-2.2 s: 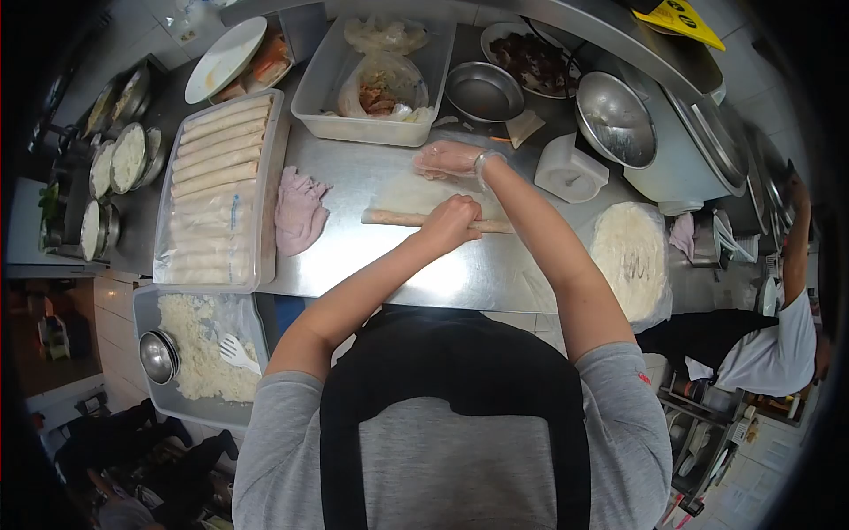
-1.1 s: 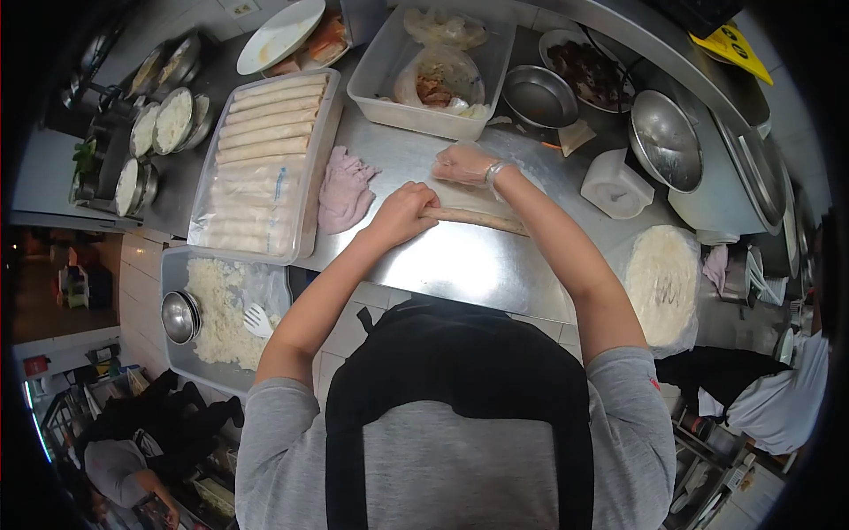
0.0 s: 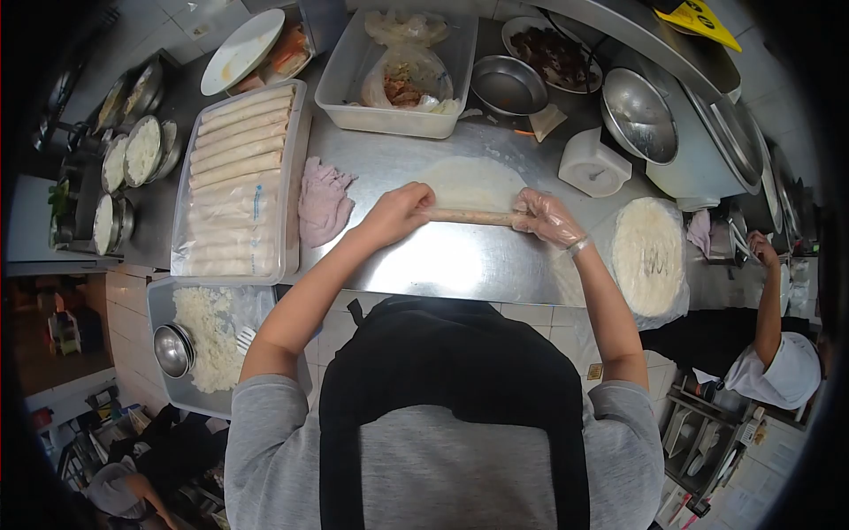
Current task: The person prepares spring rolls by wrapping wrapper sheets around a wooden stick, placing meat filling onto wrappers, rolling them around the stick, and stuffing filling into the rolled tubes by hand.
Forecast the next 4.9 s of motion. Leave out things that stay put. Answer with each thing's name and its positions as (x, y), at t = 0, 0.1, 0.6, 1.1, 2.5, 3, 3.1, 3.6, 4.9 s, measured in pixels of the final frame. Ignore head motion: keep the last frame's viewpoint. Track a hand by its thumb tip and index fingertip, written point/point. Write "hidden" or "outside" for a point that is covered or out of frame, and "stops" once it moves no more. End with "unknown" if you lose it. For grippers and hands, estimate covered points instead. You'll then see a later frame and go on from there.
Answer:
spring roll in a thin pale wrapper: (471, 213) (471, 211) (466, 209) (466, 196) (457, 188) (458, 190) (458, 190) (461, 189) (453, 190)
left hand: (427, 215)/(428, 200) (424, 210)/(425, 200) (454, 237)/(469, 202) (463, 218)/(467, 175) (465, 237)/(463, 189) stops
right hand: (516, 222)/(523, 214) (517, 217)/(524, 212) (522, 214)/(526, 210) (511, 207)/(509, 195) (477, 171)/(491, 158) (487, 164)/(506, 157) (488, 163)/(508, 155) (505, 95)/(522, 84) (454, 173)/(472, 161)

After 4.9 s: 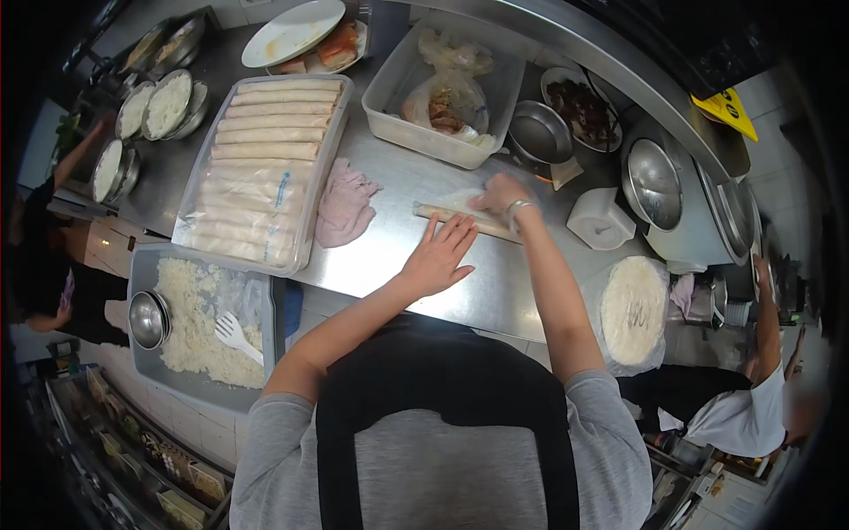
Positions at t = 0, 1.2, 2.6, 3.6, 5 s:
spring roll in a thin pale wrapper: (470, 220) (486, 224) (472, 222) (472, 222) (487, 224)
right hand: (474, 204)/(492, 196) (523, 221)/(540, 217) (541, 209)/(547, 206) (505, 182)/(505, 181) (539, 218)/(547, 218)

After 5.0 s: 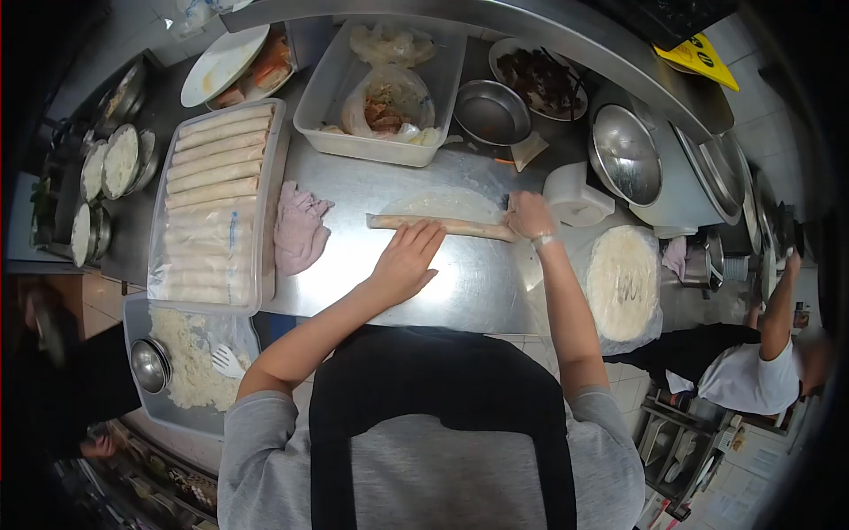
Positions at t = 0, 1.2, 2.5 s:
spring roll in a thin pale wrapper: (444, 224) (438, 200) (437, 222)
left hand: (433, 269)/(442, 226) (440, 222)/(446, 192) (447, 218)/(460, 198)
right hand: (505, 205)/(513, 203) (463, 207)/(461, 200) (519, 223)/(522, 208)

